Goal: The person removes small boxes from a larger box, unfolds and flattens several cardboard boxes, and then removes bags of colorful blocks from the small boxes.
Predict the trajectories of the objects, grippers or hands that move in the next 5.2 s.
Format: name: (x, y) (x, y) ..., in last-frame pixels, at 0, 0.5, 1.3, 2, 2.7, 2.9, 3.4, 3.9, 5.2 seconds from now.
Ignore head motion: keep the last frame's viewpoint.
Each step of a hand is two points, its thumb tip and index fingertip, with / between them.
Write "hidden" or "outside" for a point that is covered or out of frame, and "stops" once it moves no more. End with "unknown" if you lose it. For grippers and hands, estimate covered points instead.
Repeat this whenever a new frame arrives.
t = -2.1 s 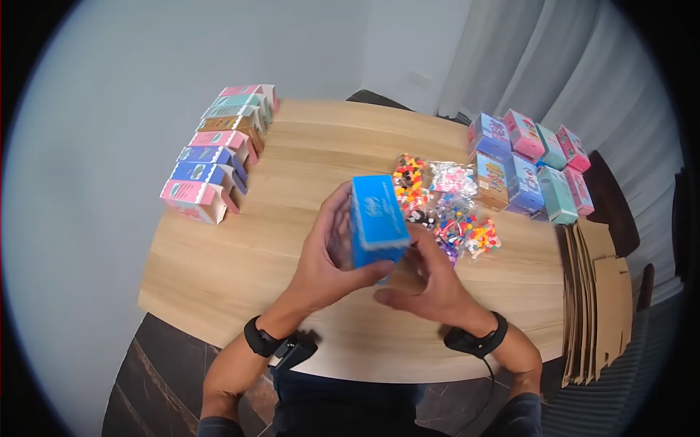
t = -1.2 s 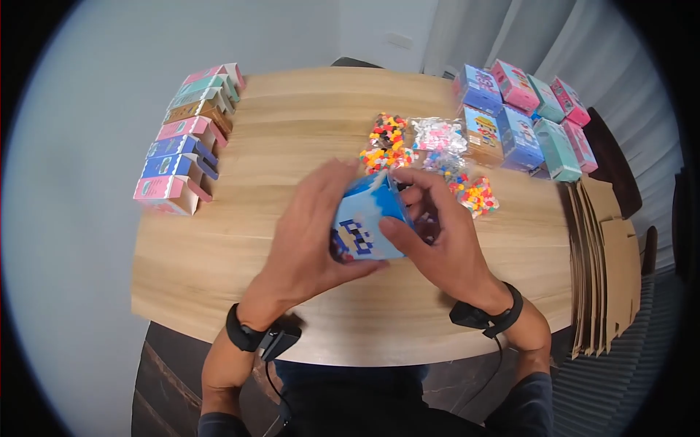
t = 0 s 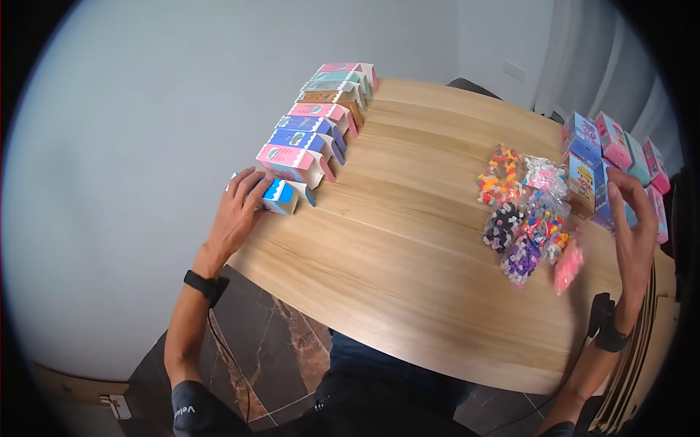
bright blue small box: (273, 196) (292, 184) (279, 180) stops
hot pink small box: (656, 166) (656, 166) (658, 165) (487, 233) (482, 239) (465, 223) (390, 268) (312, 250) (266, 201)
bag of orange and yellow blocks: hidden hidden hidden hidden hidden (547, 222) (553, 266) stops
left hand: (264, 212)/(271, 178) (260, 191)/(271, 160) (449, 201)/(445, 178) (467, 254)/(486, 199) (471, 260)/(482, 198) (460, 252)/(458, 178) (380, 289)/(391, 258) (284, 256)/(309, 231) (344, 307)/(363, 287)
right hand: (611, 191)/(611, 180) (624, 192)/(622, 185) (657, 166)/(673, 174) (519, 214)/(495, 239) (504, 255)/(503, 237) (588, 207)/(580, 209) (430, 313)/(436, 258) (452, 305)/(447, 279) (638, 219)/(656, 205)

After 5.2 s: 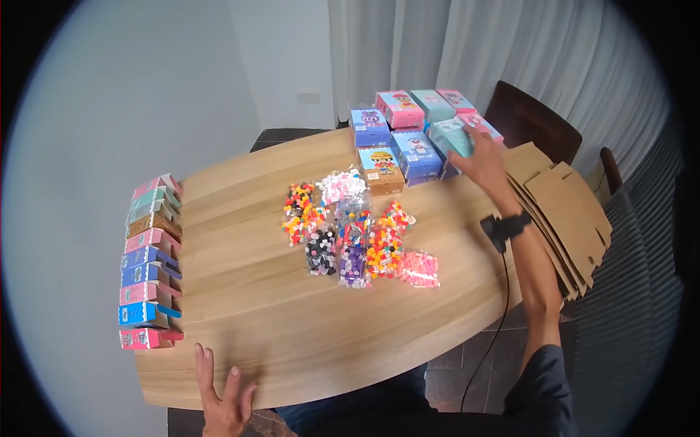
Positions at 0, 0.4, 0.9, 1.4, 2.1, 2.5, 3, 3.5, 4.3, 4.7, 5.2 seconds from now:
mint green small box: (453, 140) (309, 282) (298, 256) (273, 251) (196, 371) (160, 363) (151, 355) stops
light pink small box: (483, 128) (483, 128) (483, 128) (483, 128) (483, 128) (483, 128) (483, 128) (476, 132) (292, 263) (273, 259) (281, 276)
small bag of red, yellow and white blocks: hidden hidden hidden hidden (394, 218) (428, 222) stops
bag of lilac, blue and pink blocks: hidden hidden hidden hidden hidden hidden hidden hidden hidden (287, 260) (384, 203)
left hand: (243, 388)/(232, 367) (308, 303)/(270, 238) (301, 275)/(264, 221) (279, 273)/(237, 229) (208, 391)/(172, 359) (140, 371)/(137, 346) (163, 382)/(151, 356) (238, 363)/(224, 345) (300, 286)/(266, 235) (292, 285)/(248, 233) (278, 304)/(231, 250)
right hand: (451, 152)/(467, 126) (307, 290)/(300, 267) (294, 260)/(301, 237) (300, 263)/(298, 240) (390, 189)/(402, 197) (414, 157)/(409, 139) (508, 102)/(501, 95) (471, 136)/(490, 124) (305, 280)/(282, 213) (297, 261)/(277, 237) (402, 184)/(407, 191)

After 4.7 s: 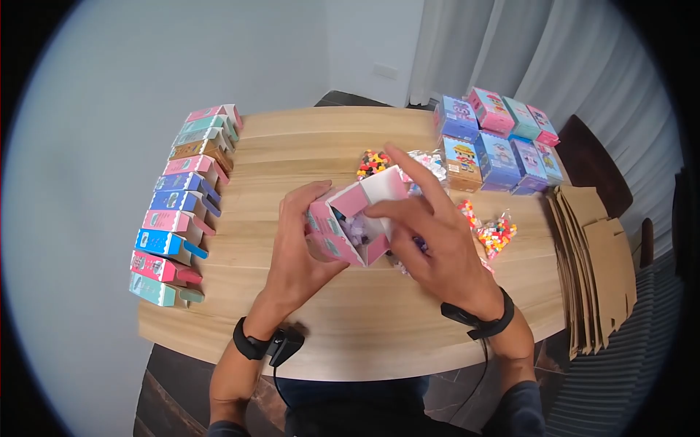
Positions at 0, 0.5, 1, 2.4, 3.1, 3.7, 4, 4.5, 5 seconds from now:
light pink small box: (350, 224) (361, 246) (169, 334) (156, 310) stops
pink box with red-hat character: (491, 110) (491, 110) (491, 110) (489, 108) (346, 207) (340, 259) (340, 222) (327, 210) (324, 186)
bag of lilac, blue and pink blocks: (357, 228) (484, 198) (469, 320) stops
bag of white, blue and black blocks: hidden hidden hidden hidden hidden (352, 262) (362, 228) (481, 221) (432, 253)
left hand: (356, 257)/(327, 188) (339, 275)/(315, 202) (156, 343)/(150, 316) (325, 206)/(323, 193) (366, 239)/(320, 176) (334, 312)/(342, 222) (344, 248)/(324, 180) (341, 246)/(311, 175) (296, 186)/(316, 155)
right hand: (382, 235)/(372, 203) (511, 190)/(511, 198) (470, 192)/(464, 167) (481, 114)/(503, 110) (368, 220)/(366, 169) (360, 263)/(362, 246) (372, 234)/(372, 213) (509, 175)/(511, 183) (504, 210)/(495, 174)

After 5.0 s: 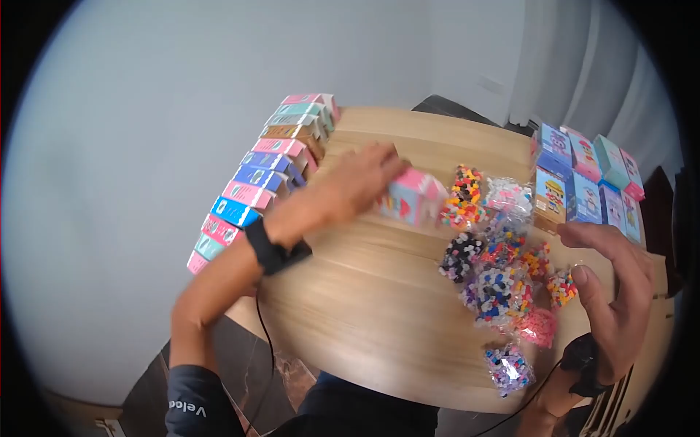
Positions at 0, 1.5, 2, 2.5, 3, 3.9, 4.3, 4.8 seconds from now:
pink box with red-hat character: (410, 197) (367, 106) stops
purple small box: (552, 150) (552, 150) (552, 148) (467, 167) (492, 221) (481, 211) (492, 210) (503, 201)
left hand: (382, 191)/(407, 165) (368, 104)/(381, 68) (453, 181)/(454, 184) (480, 174)/(468, 152) (481, 264)/(498, 177) (466, 230)/(491, 171) (461, 223)/(496, 172) (442, 206)/(481, 149)

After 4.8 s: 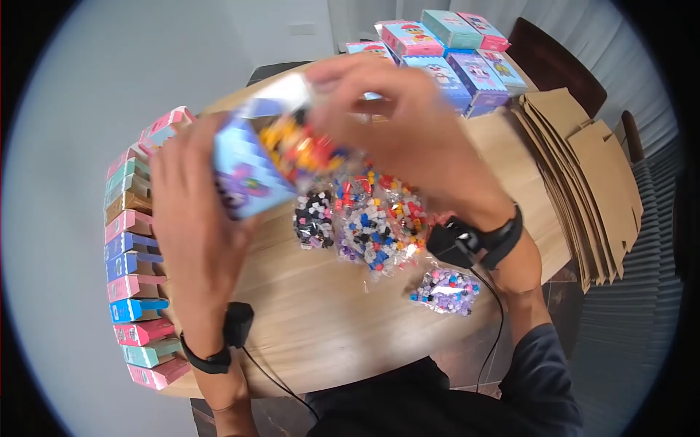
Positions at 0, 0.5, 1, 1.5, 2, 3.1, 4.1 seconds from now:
purple small box: (254, 162) (198, 163) (178, 157) (166, 146) stops
periwinkle blue small box: (440, 81) (440, 81) (440, 81) (426, 80) (265, 99) (292, 136) (211, 223)
bag of yellow, red and black blocks: (301, 147) (274, 181) (287, 202) stops
left hand: (242, 194)/(222, 115) (225, 187)/(157, 149) (154, 170)/(160, 143) (150, 163)/(140, 133) (300, 141)/(239, 63) (300, 181)/(259, 90) (215, 272)/(194, 187)
right hand: (315, 125)/(326, 124) (334, 108)/(346, 107) (420, 44)/(429, 47) (416, 95)/(432, 71) (316, 133)/(293, 71) (318, 92)/(319, 53) (363, 121)/(372, 117)

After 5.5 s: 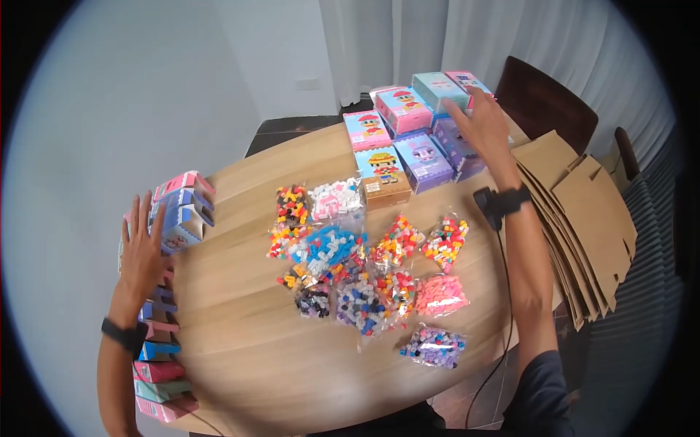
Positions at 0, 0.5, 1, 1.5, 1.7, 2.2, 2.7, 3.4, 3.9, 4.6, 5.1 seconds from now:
mint green small box: (440, 91) (399, 85) (242, 242) (263, 246) (263, 244) (259, 240) (267, 289) (259, 271) (227, 308) (183, 243) (181, 244)
left hand: (167, 258)/(159, 198) (336, 397)/(292, 308) (279, 260)/(213, 205) (286, 263)/(230, 205) (282, 275)/(242, 204) (283, 271)/(224, 204) (272, 314)/(265, 242) (278, 293)/(231, 242) (231, 332)/(228, 287) (166, 258)/(171, 229) (194, 267)/(176, 224)
right hand: (449, 100)/(470, 88) (404, 105)/(427, 83) (261, 260)/(263, 179) (294, 242)/(274, 181) (300, 238)/(274, 196) (311, 196)/(309, 183) (272, 264)/(266, 231) (278, 262)/(273, 249) (361, 249)/(353, 232) (441, 83)/(430, 79) (494, 64)/(494, 61)

